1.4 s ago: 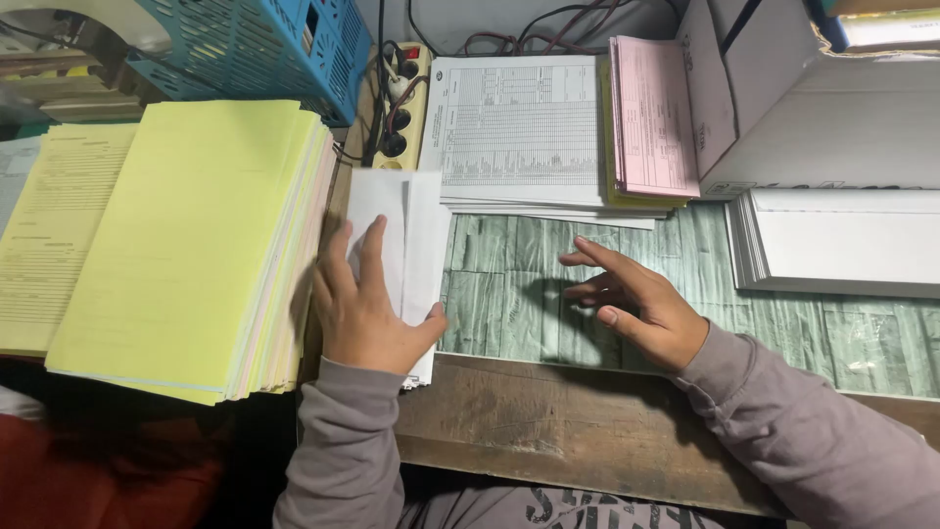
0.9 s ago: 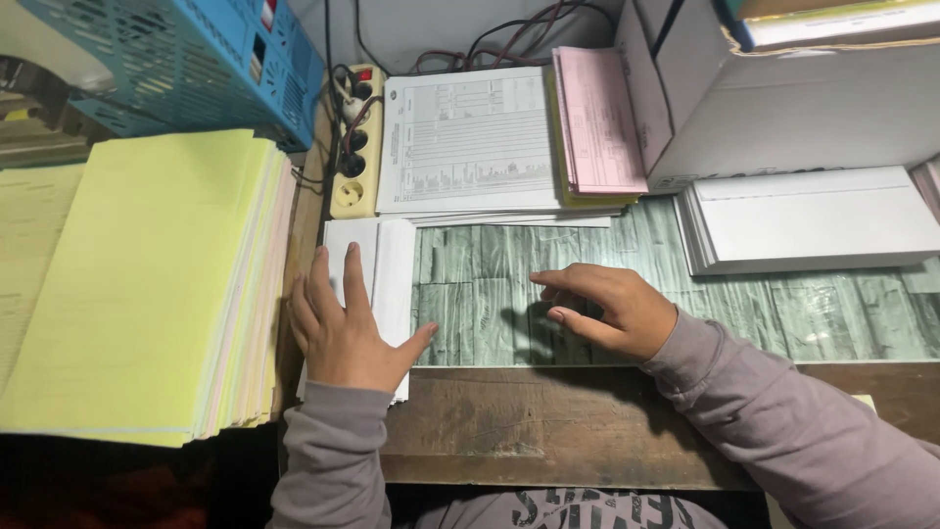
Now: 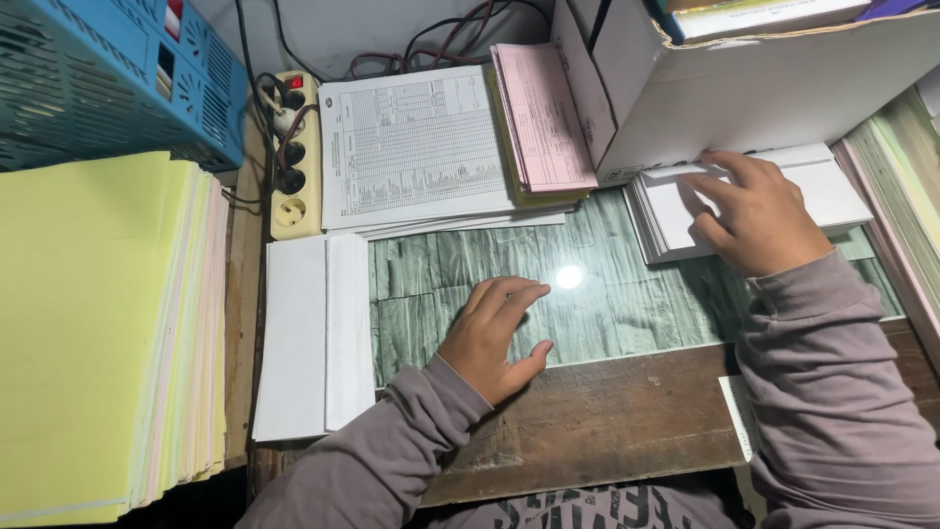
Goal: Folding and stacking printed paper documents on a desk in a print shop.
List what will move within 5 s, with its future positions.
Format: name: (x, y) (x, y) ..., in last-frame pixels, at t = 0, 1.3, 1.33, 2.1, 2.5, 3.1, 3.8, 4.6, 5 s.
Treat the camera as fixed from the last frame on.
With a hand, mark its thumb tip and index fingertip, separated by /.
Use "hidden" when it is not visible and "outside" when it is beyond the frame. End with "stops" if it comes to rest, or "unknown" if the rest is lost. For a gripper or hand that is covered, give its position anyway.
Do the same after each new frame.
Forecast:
white envelope: (756, 198) (628, 301) (628, 301) (588, 271) (530, 272) (518, 295) (514, 289) (466, 275) (457, 272)
folded pink form: hidden hidden hidden hidden hidden hidden hidden (557, 261) (597, 166)
left hand: (547, 343)/(547, 292) (531, 303)/(527, 301) (531, 303)/(527, 302) (530, 314)/(483, 250) (506, 293)/(483, 254) (540, 340)/(441, 231) (537, 336)/(441, 230) (510, 299)/(408, 226) (490, 290)/(401, 229)
right hand: (701, 218)/(687, 178) (608, 298)/(592, 247) (610, 300)/(591, 247) (636, 259)/(627, 215) (593, 274)/(604, 220) (549, 314)/(553, 299) (544, 299)/(546, 280) (592, 260)/(596, 244) (643, 178)/(619, 161)

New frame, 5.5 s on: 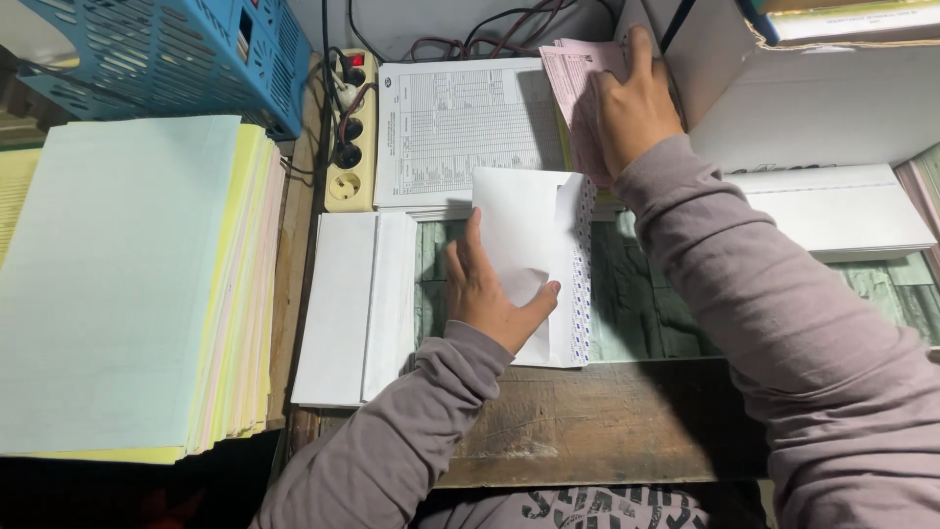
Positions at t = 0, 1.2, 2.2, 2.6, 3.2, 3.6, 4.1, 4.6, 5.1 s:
white envelope: (530, 266) (525, 254) (362, 306) (355, 307) stops
white envelope: (820, 209) (820, 209) (820, 209) (820, 209) (820, 209) (819, 216) (735, 188) (609, 273) (601, 265)
left hand: (554, 290)/(475, 213) (560, 275)/(508, 253) (406, 320)/(363, 297) (457, 317)/(396, 269) (620, 352)/(620, 282) (606, 344)/(601, 280) (621, 346)/(578, 249) (618, 354)/(532, 223) (594, 333)/(511, 219)
right hand: (623, 97)/(613, 89) (603, 255)/(558, 260) (565, 301)/(535, 256) (583, 299)/(577, 285) (795, 214)/(767, 204) (797, 212)/(785, 175) (768, 254)/(806, 243) (621, 338)/(620, 292) (633, 305)/(625, 294)

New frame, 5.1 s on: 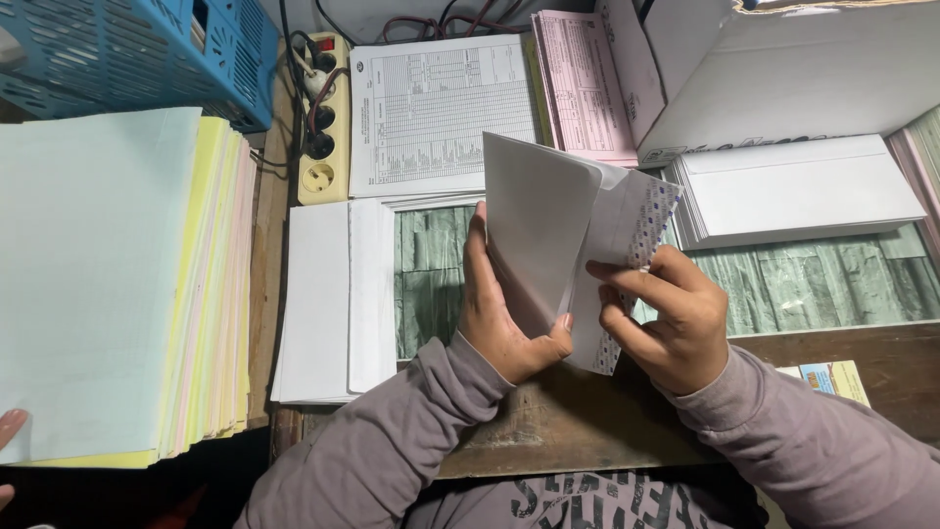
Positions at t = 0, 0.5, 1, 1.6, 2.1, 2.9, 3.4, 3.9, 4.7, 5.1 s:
white envelope: (570, 250) (540, 238) (505, 241) (503, 255) (507, 255) (504, 237) (538, 250) (511, 253) (442, 274) (335, 298)
folded white printed form: hidden (605, 243) (599, 219) (636, 83) (575, 88) (584, 88) stops
left hand: (568, 319)/(480, 205) (570, 296)/(470, 206) (501, 261)/(433, 197) (479, 267)/(450, 210) (482, 268)/(455, 208) (474, 266)/(447, 202) (527, 272)/(441, 190) (485, 254)/(432, 201) (498, 296)/(418, 216) (385, 300)/(321, 242)
right hand: (610, 289)/(601, 278) (601, 273)/(606, 273) (645, 220)/(652, 181) (712, 84)/(669, 64) (590, 106)/(580, 79) (547, 171)/(543, 127) (571, 245)/(569, 225) (592, 224)/(576, 242) (566, 300)/(533, 242) (543, 286)/(512, 234)

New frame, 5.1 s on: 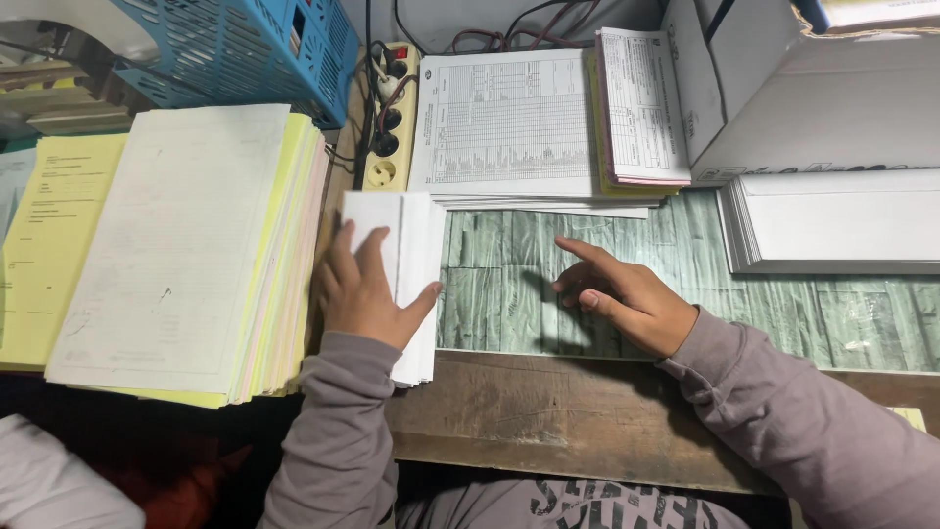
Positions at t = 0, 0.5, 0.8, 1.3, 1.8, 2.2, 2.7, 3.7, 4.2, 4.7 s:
white envelope: (852, 219) (852, 219) (852, 219) (885, 203) (774, 206) (682, 226) (600, 227) (551, 245) (543, 242) (530, 236)
folded white printed form: hidden hidden hidden hidden hidden hidden hidden (570, 274) (590, 254) (684, 129)
left hand: (432, 290)/(381, 231) (467, 295)/(408, 216) (602, 346)/(617, 265) (616, 348)/(615, 278) (618, 338)/(613, 266) (622, 325)/(557, 217) (563, 270)/(552, 249) (586, 311)/(477, 203) (597, 305)/(481, 208) (556, 258)/(474, 209)
right hand: (583, 291)/(558, 239) (595, 282)/(583, 267) (771, 208)/(785, 190) (823, 228)/(816, 185) (810, 200)/(814, 189) (737, 272)/(752, 243) (678, 298)/(706, 220) (642, 295)/(657, 281) (622, 303)/(628, 302) (723, 171)/(763, 148)

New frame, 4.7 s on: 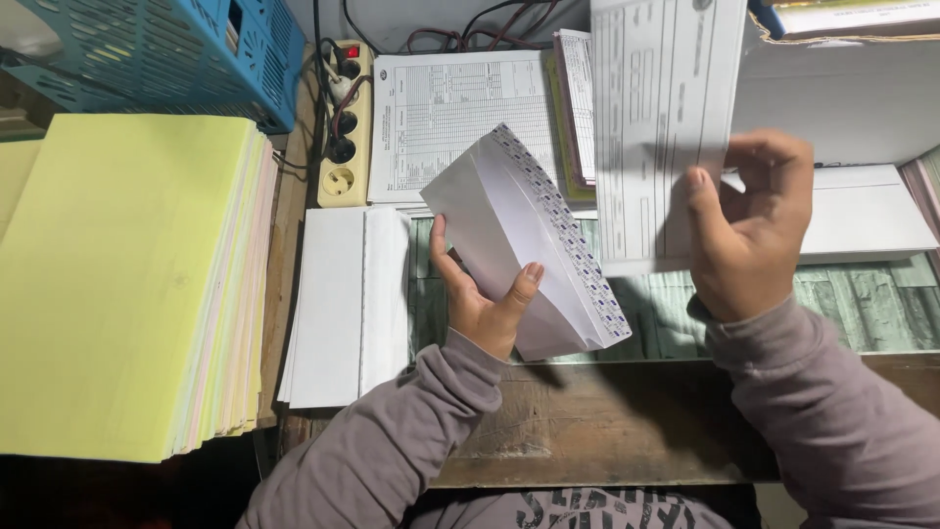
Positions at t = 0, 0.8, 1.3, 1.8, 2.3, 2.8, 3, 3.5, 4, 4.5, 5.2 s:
white envelope: (524, 250) (524, 239) (518, 241) (510, 237) (452, 231) (358, 299) stops
folded white printed form: (661, 129) (606, 99) stops
white envelope: (834, 212) (834, 212) (834, 212) (834, 212) (834, 212) (834, 212) (834, 212) (834, 212) (834, 212) (838, 205) (717, 239)
left hand: (536, 264)/(445, 215) (532, 265)/(448, 207) (551, 268)/(437, 204) (548, 271)/(474, 220) (536, 336)/(420, 210) (403, 313)/(356, 244) (409, 310)/(353, 237) (561, 360)/(547, 261) (620, 375)/(629, 359) (615, 362)/(620, 347) (619, 340)/(597, 275)
right hand: (699, 171)/(737, 148) (550, 157)/(542, 128) (546, 163)/(533, 171) (534, 230)/(511, 212) (569, 340)/(500, 252) (606, 219)/(576, 145) (613, 198)/(599, 145) (656, 222)/(635, 198) (752, 197)/(762, 166) (769, 182)/(772, 165) (772, 222)/(764, 196)

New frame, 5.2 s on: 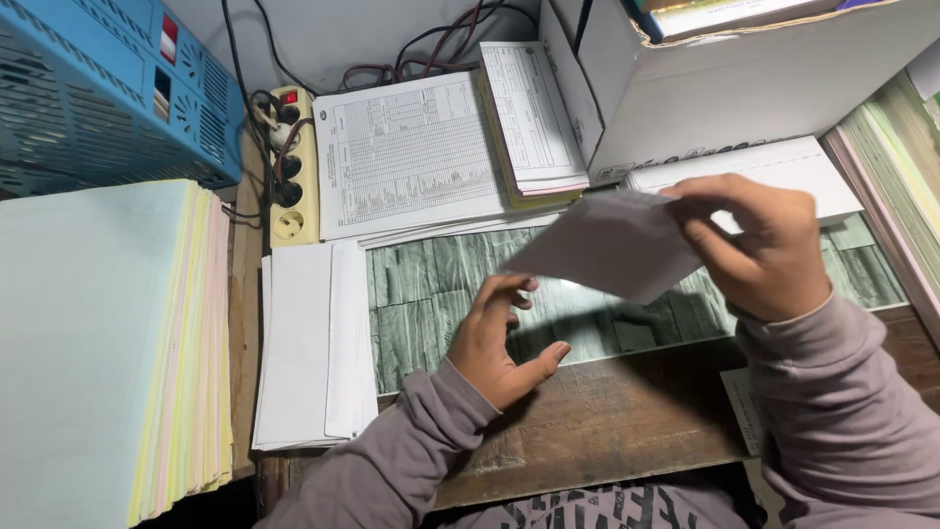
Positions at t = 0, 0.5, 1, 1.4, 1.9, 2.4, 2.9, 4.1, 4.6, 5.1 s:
white envelope: (609, 247) (528, 290) (497, 319) (498, 307) (494, 301) (448, 295) (436, 299) (452, 301) (470, 289) (450, 291)
folded white printed form: hidden hidden hidden hidden hidden (542, 262) (613, 176) (526, 115) stops
left hand: (563, 347)/(537, 286) (506, 288)/(469, 253) (555, 330)/(427, 238) (530, 326)/(421, 236) (542, 329)/(423, 235) (517, 299)/(394, 236) (504, 297)/(390, 239) (449, 285)/(425, 235) (429, 279)/(428, 269) (517, 311)/(442, 243)
right hand: (686, 215)/(673, 192) (569, 267)/(572, 223) (544, 318)/(537, 281) (558, 303)/(570, 268) (538, 305)/(541, 293) (576, 266)/(582, 269) (652, 212)/(641, 204) (499, 180)/(481, 152) (568, 238)/(559, 268) (525, 336)/(489, 287)

